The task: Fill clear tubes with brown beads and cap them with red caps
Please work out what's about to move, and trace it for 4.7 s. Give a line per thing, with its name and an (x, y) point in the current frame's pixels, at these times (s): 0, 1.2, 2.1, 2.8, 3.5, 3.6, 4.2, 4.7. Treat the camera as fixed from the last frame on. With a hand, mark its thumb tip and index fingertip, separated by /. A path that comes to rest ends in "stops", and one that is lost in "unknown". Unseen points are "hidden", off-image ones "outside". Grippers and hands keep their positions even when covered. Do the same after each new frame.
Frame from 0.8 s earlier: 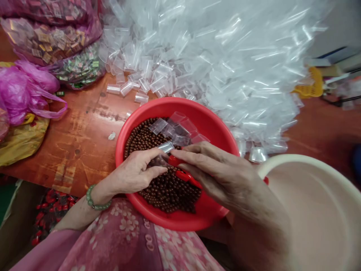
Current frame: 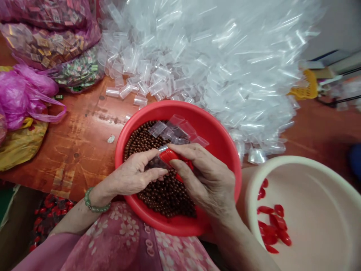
clear plastic tube: (157, 163) (159, 167) (159, 179) (167, 192) hidden hidden hidden hidden
red cap: (169, 157) (166, 161) (163, 171) (170, 180) hidden hidden hidden hidden
clear plastic tube: (158, 128) (158, 128) (158, 128) (158, 128) (156, 131) (154, 131) (144, 149) (141, 173)
left hand: (170, 172)/(177, 165) (165, 175)/(167, 173) (179, 184)/(172, 188) (164, 173)/(181, 189) (58, 206)/(60, 207) (60, 205)/(61, 206) (71, 199)/(68, 199) (72, 201)/(68, 201)
right hand: (172, 162)/(164, 147) (167, 170)/(161, 156) (146, 192)/(158, 162) (150, 206)/(159, 186) (156, 134)/(160, 123) (154, 133)/(156, 123) (141, 154)/(141, 143) (138, 181)/(136, 171)

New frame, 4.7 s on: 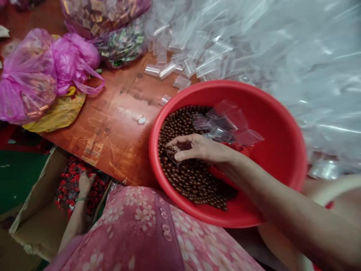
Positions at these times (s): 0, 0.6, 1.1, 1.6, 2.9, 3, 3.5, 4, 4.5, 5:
clear plastic tube: (173, 153) (194, 144) (207, 144) (214, 145) (210, 149) (208, 149) (210, 151) (207, 151) (206, 152) (206, 148)
red cap: hidden hidden hidden hidden (230, 149) (247, 146) (243, 144) (220, 143) (219, 144) (213, 142)
left hand: (93, 171)/(89, 170) (171, 157)/(167, 124) (212, 159)/(217, 148) (218, 161)/(227, 155) (223, 161)/(218, 155) (223, 159)/(217, 154) (222, 165)/(223, 160) (220, 162)/(234, 155) (222, 164)/(229, 160) (232, 156)/(221, 158)
right hand: (171, 159)/(166, 151) (206, 144)/(180, 139) (222, 146)/(204, 150) (225, 155)/(208, 153) (229, 155)/(235, 147) (241, 152)/(245, 141) (243, 147)/(245, 141) (223, 149)/(222, 146) (211, 162)/(222, 149) (193, 163)/(220, 138)

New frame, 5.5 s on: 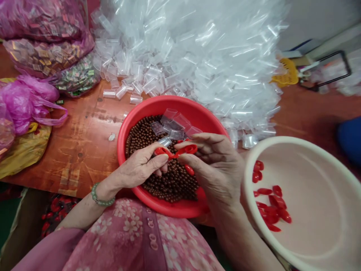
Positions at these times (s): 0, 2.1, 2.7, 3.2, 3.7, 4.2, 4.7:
clear plastic tube: (157, 128) (151, 132) (167, 130) (158, 127) (143, 132) (142, 141) (151, 160)
left hand: (172, 155)/(170, 162) (87, 220)/(84, 232) (153, 131)/(155, 130) (154, 157)/(142, 151) (160, 194)/(142, 155) (162, 192)/(142, 157) (162, 192)/(144, 153)
right hand: (178, 154)/(188, 139) (151, 140)/(146, 126) (163, 140)/(166, 128) (154, 134)/(155, 122) (141, 141)/(139, 126) (138, 151)/(138, 142) (145, 173)/(143, 168)

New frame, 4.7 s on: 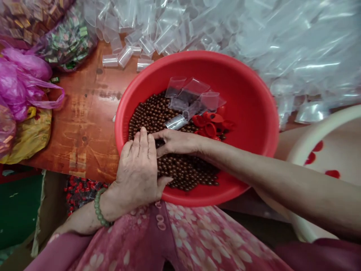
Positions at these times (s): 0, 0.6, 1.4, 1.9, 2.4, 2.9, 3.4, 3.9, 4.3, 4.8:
clear plastic tube: (159, 143) (179, 149) (172, 142) (160, 143) (162, 148) (167, 136) (162, 136) (168, 152) (160, 146) (165, 148)
red cap: hidden hidden hidden hidden hidden hidden hidden (199, 143) (220, 138) (193, 156)
left hand: (171, 177)/(151, 135) (183, 153)/(185, 143) (181, 152)/(182, 148) (174, 151)/(174, 148) (176, 156)/(182, 149) (185, 144)/(180, 135) (182, 144)/(175, 136) (192, 161)/(180, 155) (187, 155)/(174, 145) (188, 159)/(180, 152)
right hand: (152, 157)/(150, 152) (174, 135)/(168, 141) (190, 162)/(182, 135) (170, 157)/(188, 154) (209, 135)/(201, 136) (202, 133)/(202, 136) (208, 143)/(202, 140) (207, 144)/(210, 133) (211, 145)/(218, 132) (192, 163)/(185, 156)

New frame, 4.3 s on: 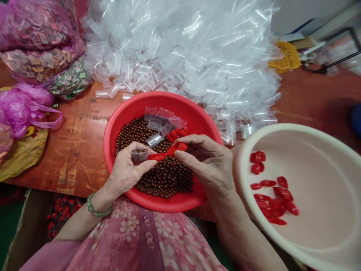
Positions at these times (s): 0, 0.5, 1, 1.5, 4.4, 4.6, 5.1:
clear plastic tube: (140, 157) (144, 158) (147, 159) (147, 163) hidden hidden hidden
red cap: (177, 148) (162, 162) (170, 147) (150, 154) hidden hidden hidden
clear plastic tube: (155, 140) (155, 140) (155, 140) (155, 140) (143, 166) (139, 169) (143, 155)
left hand: (159, 162)/(150, 156) (161, 166)/(155, 161) (162, 166)/(159, 162) (168, 170)/(167, 169) (83, 213)/(79, 226) (84, 222)/(84, 228) (148, 163)/(145, 144)
right hand: (173, 153)/(175, 144) (162, 168)/(157, 163) (170, 150)/(172, 142) (152, 158)/(153, 155) (150, 174)/(144, 176) (142, 178)/(132, 172) (144, 167)/(130, 155)

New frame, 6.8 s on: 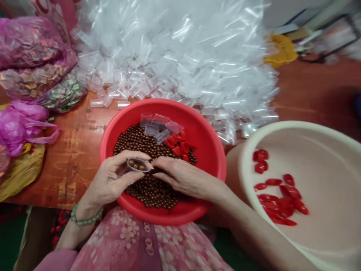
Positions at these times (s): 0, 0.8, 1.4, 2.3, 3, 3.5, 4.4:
clear plastic tube: (138, 165) (139, 161) (136, 163) (126, 158) (133, 160) (136, 163) (130, 167)
red cap: hidden hidden (155, 160) (162, 160) (147, 155) (135, 155) (132, 155)
red cap: hidden hidden (166, 179) (143, 157) hidden hidden hidden
left hand: (146, 175)/(151, 163) (149, 167)/(151, 157) (150, 171)/(146, 157) (144, 159)/(137, 157) (146, 164)/(145, 155) (148, 171)/(151, 164) (143, 175)/(143, 171)
right hand: (155, 173)/(150, 174) (170, 146)/(168, 145) (155, 158)/(151, 150) (153, 163)/(161, 150) (149, 158)/(140, 143) (135, 157)/(136, 152) (131, 172)/(124, 152)

